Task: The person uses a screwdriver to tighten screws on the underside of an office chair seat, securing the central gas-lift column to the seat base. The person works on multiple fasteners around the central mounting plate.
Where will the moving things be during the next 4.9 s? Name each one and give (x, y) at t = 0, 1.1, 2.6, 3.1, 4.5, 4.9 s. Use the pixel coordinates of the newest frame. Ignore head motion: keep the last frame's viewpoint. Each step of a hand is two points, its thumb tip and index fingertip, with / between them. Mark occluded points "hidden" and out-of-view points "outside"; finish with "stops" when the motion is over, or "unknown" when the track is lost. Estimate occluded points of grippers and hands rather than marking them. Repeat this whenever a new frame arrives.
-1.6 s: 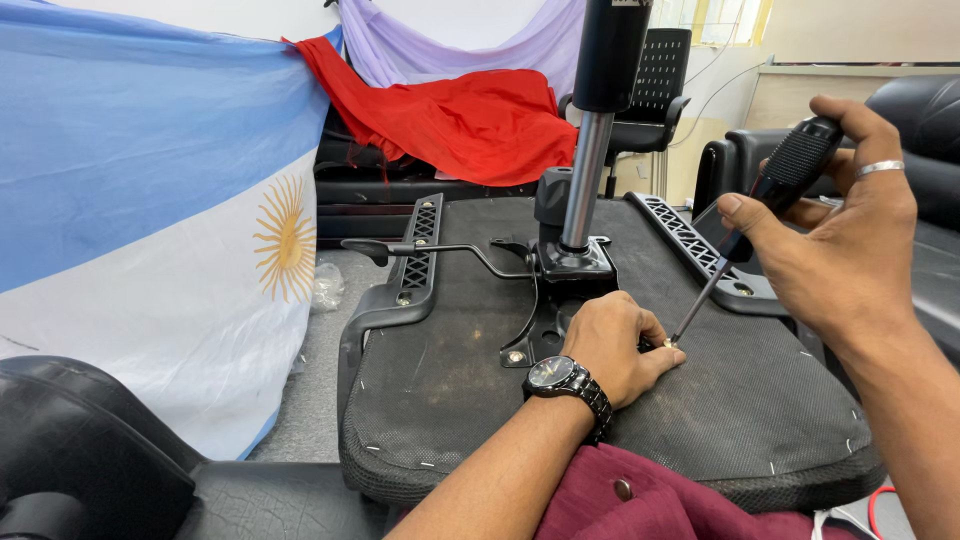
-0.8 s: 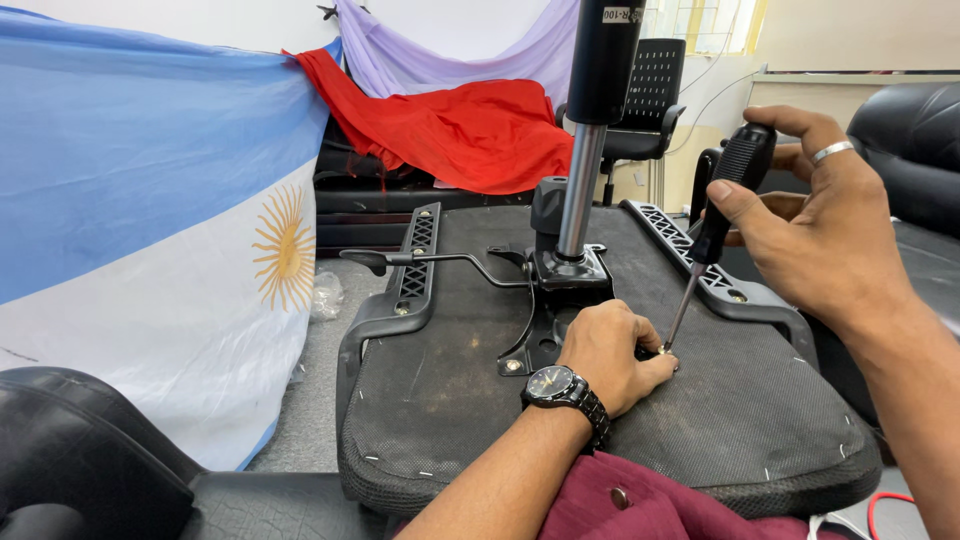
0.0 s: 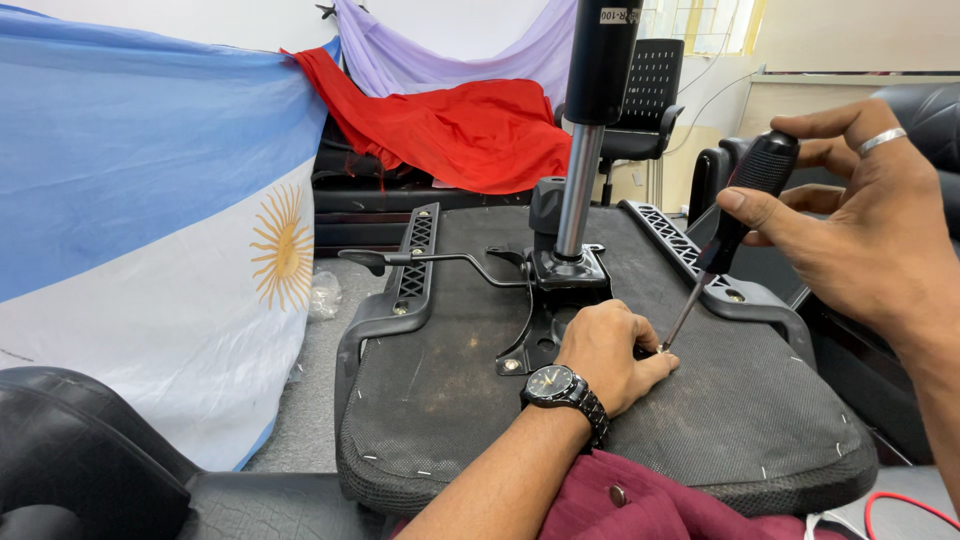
black-handled screwdriver: (729, 235) (705, 233) stops
right hand: (739, 200)/(788, 131) (712, 203)/(751, 134) (698, 201)/(757, 139) (717, 182)/(751, 130) (697, 200)/(760, 140) (699, 203)/(761, 149)

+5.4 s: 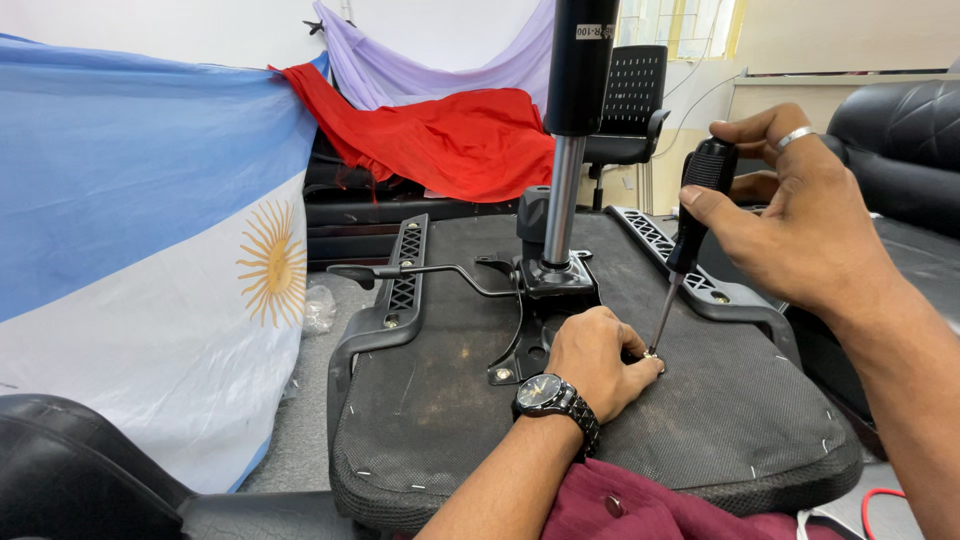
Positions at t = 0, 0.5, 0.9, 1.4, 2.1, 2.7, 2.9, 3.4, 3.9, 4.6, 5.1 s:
right hand: (685, 196)/(719, 130) (682, 191)/(706, 137) (703, 188)/(718, 137) (692, 191)/(717, 140) (684, 197)/(734, 146) (689, 201)/(742, 154) (694, 188)/(720, 138) (685, 198)/(729, 144) (675, 202)/(734, 156) (677, 196)/(730, 144) (682, 205)/(728, 160)

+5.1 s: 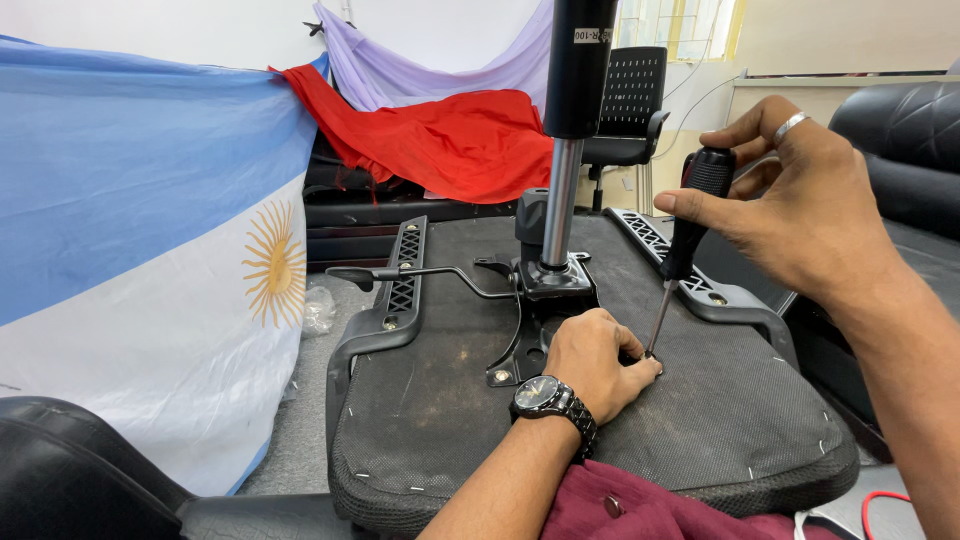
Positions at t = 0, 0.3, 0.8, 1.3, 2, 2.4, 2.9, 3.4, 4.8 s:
right hand: (679, 208)/(725, 163) (669, 207)/(701, 153) (672, 210)/(715, 153) (670, 209)/(708, 155) (676, 202)/(711, 144) (676, 208)/(726, 148) (678, 199)/(712, 147) (680, 191)/(713, 139) (673, 199)/(703, 146)

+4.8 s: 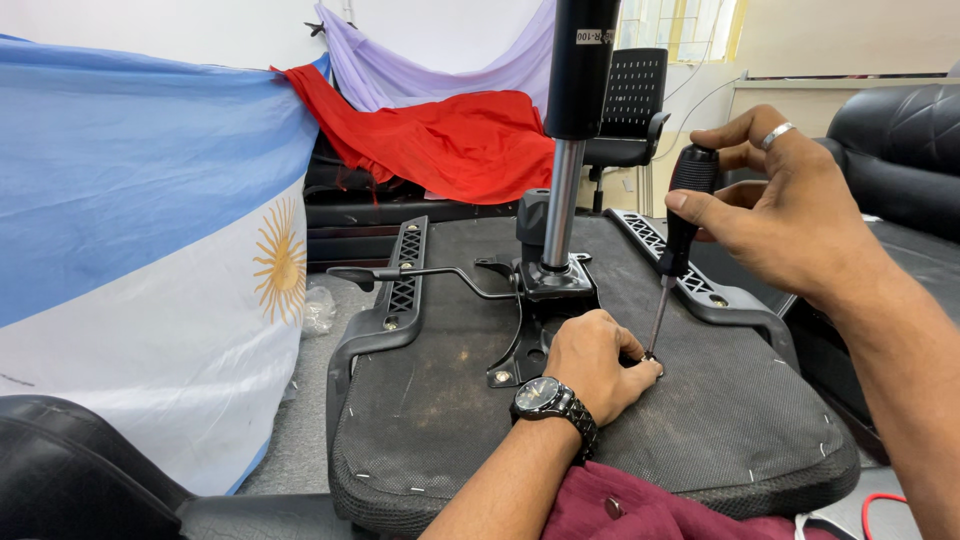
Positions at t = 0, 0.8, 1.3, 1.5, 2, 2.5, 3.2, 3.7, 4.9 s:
right hand: (674, 201)/(704, 150) (680, 202)/(707, 150) (685, 205)/(720, 149) (670, 216)/(722, 166) (664, 205)/(727, 161) (663, 205)/(698, 160) (661, 213)/(702, 161) (661, 219)/(710, 167) (650, 210)/(696, 158)

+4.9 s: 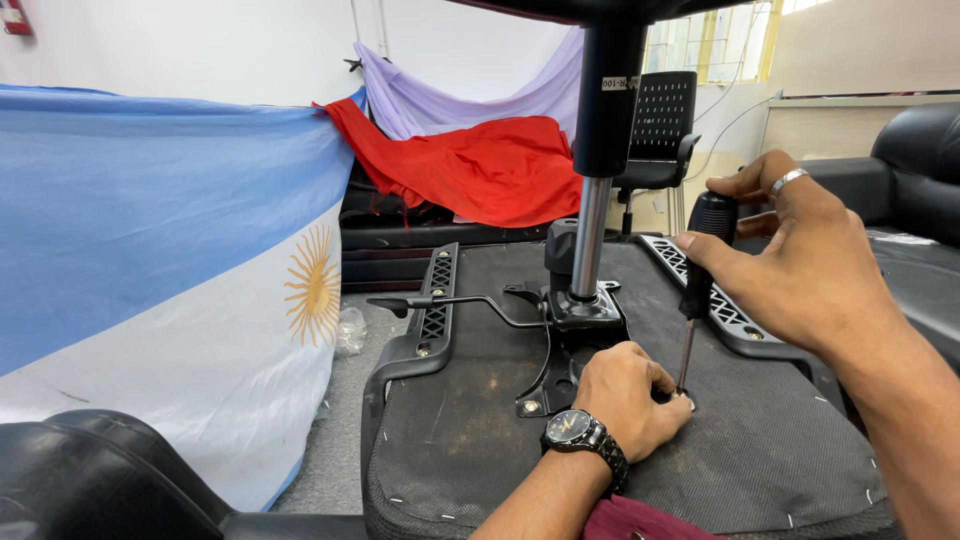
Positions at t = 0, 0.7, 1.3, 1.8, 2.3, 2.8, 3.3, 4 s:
right hand: (679, 243)/(726, 191) (682, 254)/(734, 217) (688, 242)/(727, 201) (662, 253)/(709, 206) (671, 240)/(731, 198) (696, 255)/(699, 196) (716, 253)/(711, 201) (691, 256)/(729, 200)

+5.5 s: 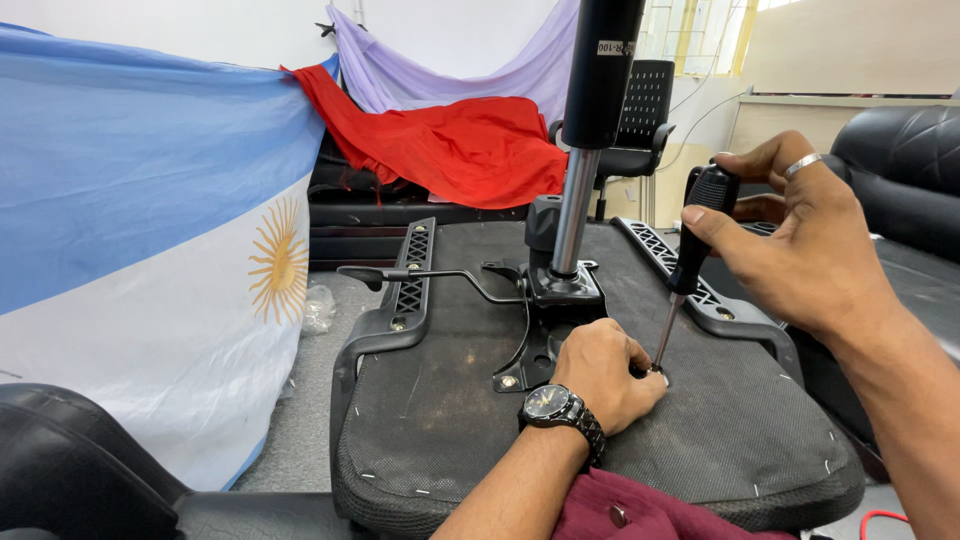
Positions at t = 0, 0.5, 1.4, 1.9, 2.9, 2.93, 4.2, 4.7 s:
right hand: (684, 218)/(727, 170) (695, 221)/(723, 168) (681, 223)/(715, 170) (666, 224)/(701, 176) (676, 217)/(712, 169) (672, 220)/(715, 171) (666, 210)/(693, 167) (662, 217)/(710, 174)

